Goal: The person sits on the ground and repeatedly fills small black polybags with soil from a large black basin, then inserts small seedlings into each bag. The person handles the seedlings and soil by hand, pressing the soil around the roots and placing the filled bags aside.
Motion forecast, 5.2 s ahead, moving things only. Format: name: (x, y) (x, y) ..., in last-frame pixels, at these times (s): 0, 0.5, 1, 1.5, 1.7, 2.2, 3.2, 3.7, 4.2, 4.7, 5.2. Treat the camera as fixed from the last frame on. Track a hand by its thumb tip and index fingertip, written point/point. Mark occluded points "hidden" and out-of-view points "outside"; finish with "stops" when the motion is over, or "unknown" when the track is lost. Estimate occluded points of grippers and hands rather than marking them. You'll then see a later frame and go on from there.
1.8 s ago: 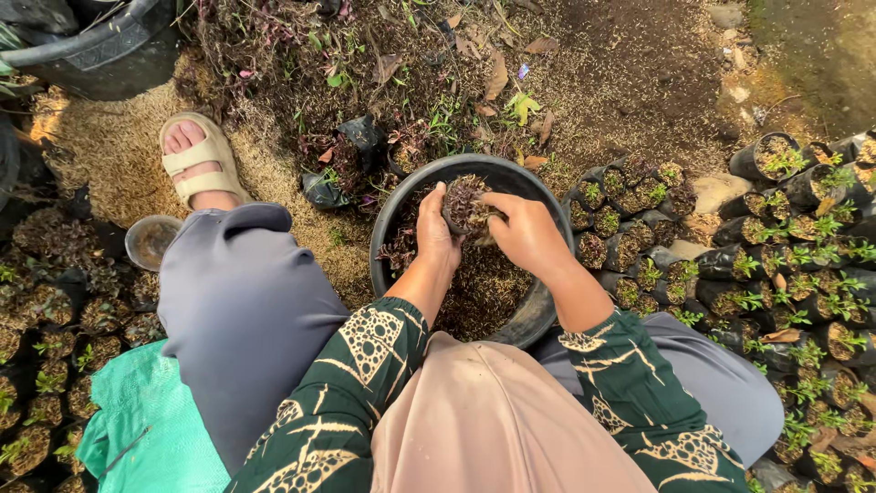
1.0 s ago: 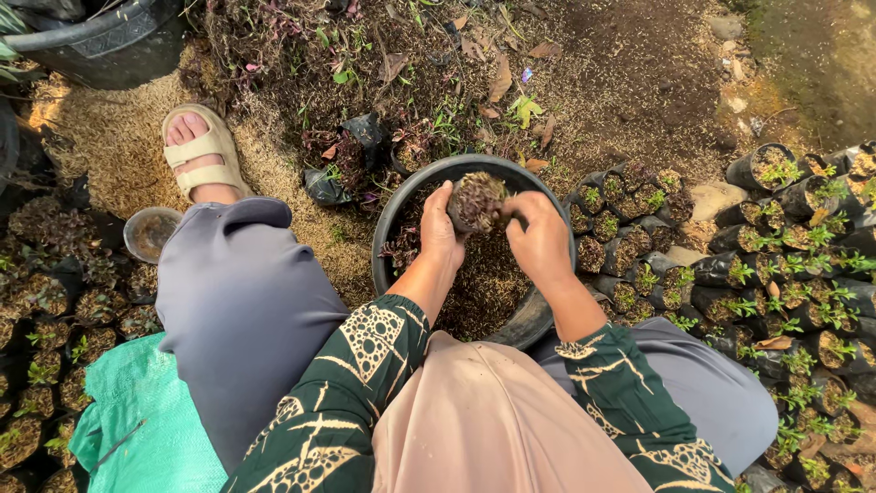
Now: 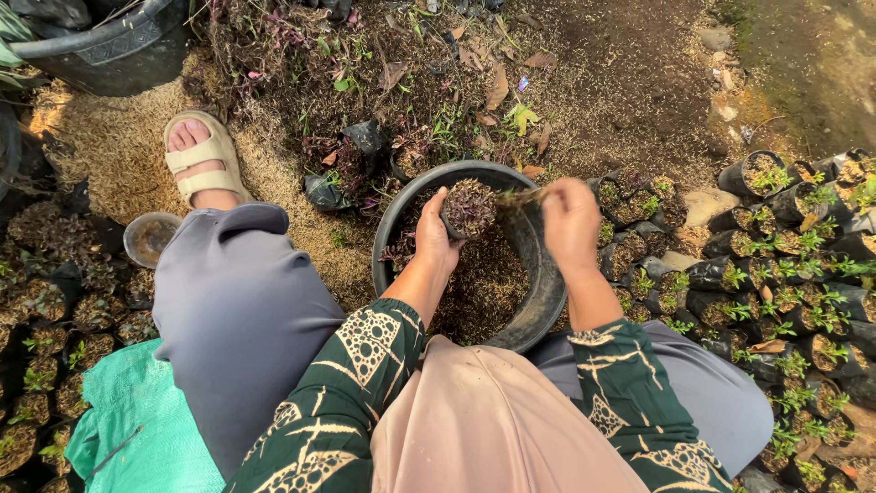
small black polybag with soil and short reddish seedling: (468, 210) (486, 208) (485, 200) (589, 152) (561, 173) (556, 195) stops
small black polybag with straggly purple seedling: (412, 160) (412, 160) (412, 160) (412, 160) (412, 160) (412, 160) (429, 138) (490, 201) (494, 233) (477, 246) (453, 230)
left hand: (442, 190)/(446, 189) (455, 185)/(467, 188) (460, 188)/(458, 179) (433, 207)/(433, 210) (433, 206)/(433, 212) (447, 205)/(449, 210) (444, 194)/(452, 198) (448, 176)/(479, 182) (459, 211)/(485, 215) (448, 210)/(473, 217) (431, 204)/(453, 210)
right hand: (542, 199)/(544, 187) (473, 234)/(498, 171) (468, 221)/(486, 169) (576, 162)/(602, 136) (549, 183)/(570, 154) (541, 160)/(552, 141) (433, 119)/(423, 109) (522, 182)/(508, 162) (477, 264)/(524, 206) (487, 274)/(486, 264) (575, 215)/(586, 191)

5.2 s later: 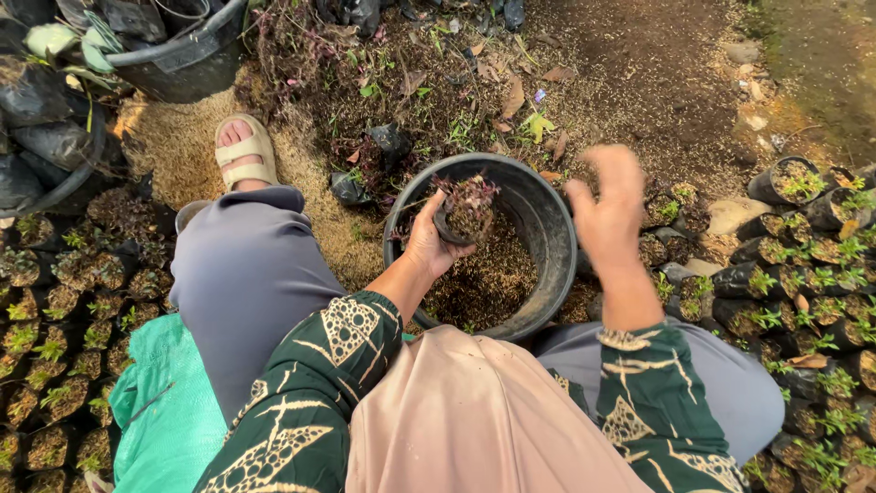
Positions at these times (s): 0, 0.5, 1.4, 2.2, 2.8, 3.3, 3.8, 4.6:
small black polybag with straggly purple seedling: (463, 216) (480, 223) (484, 227) (476, 221) (474, 224) (470, 224) (477, 225) (473, 231)
left hand: (440, 188)/(463, 198) (461, 193)/(469, 190) (468, 198)/(447, 201) (454, 195)/(459, 210) (458, 197)/(435, 205) (451, 198)/(462, 211) (461, 197)/(445, 198) (475, 212)/(447, 198)
right hand: (566, 186)/(576, 163) (538, 202)/(533, 195) (526, 219)/(526, 210) (528, 213)/(519, 208) (503, 238)/(502, 233) (523, 218)/(513, 212) (540, 198)/(533, 205) (510, 240)/(508, 238)

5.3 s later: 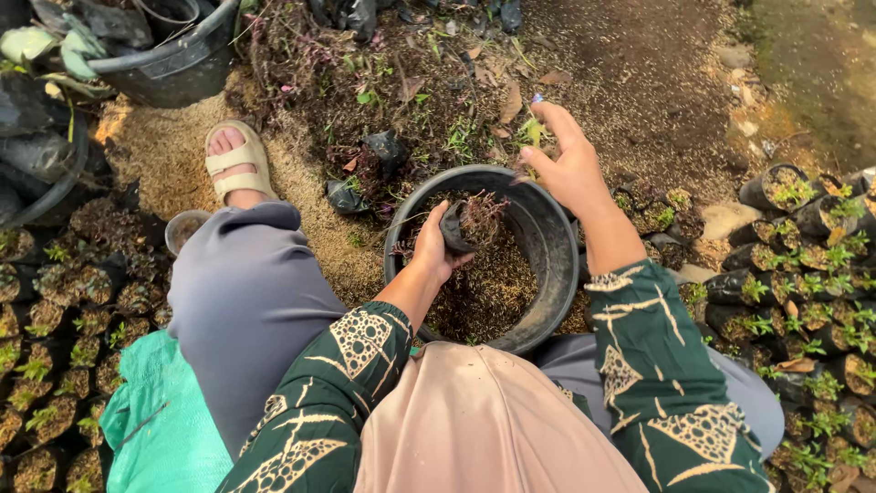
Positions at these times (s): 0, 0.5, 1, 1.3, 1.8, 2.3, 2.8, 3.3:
small black polybag with straggly purple seedling: (468, 225) (472, 226) (471, 221) (466, 207) (466, 212) (466, 210) (462, 217) (469, 223)
left hand: (444, 202)/(460, 212) (450, 198)/(459, 212) (443, 198)/(453, 207) (437, 198)/(443, 197) (444, 205)/(440, 196) (442, 205)/(439, 195) (436, 200)/(448, 200) (445, 199)/(452, 195)
right hand: (528, 150)/(536, 113) (496, 217)/(495, 208) (515, 176)/(504, 172) (502, 213)/(495, 205) (485, 205)/(496, 195) (494, 213)/(493, 200) (527, 194)/(519, 182) (503, 208)/(499, 203)

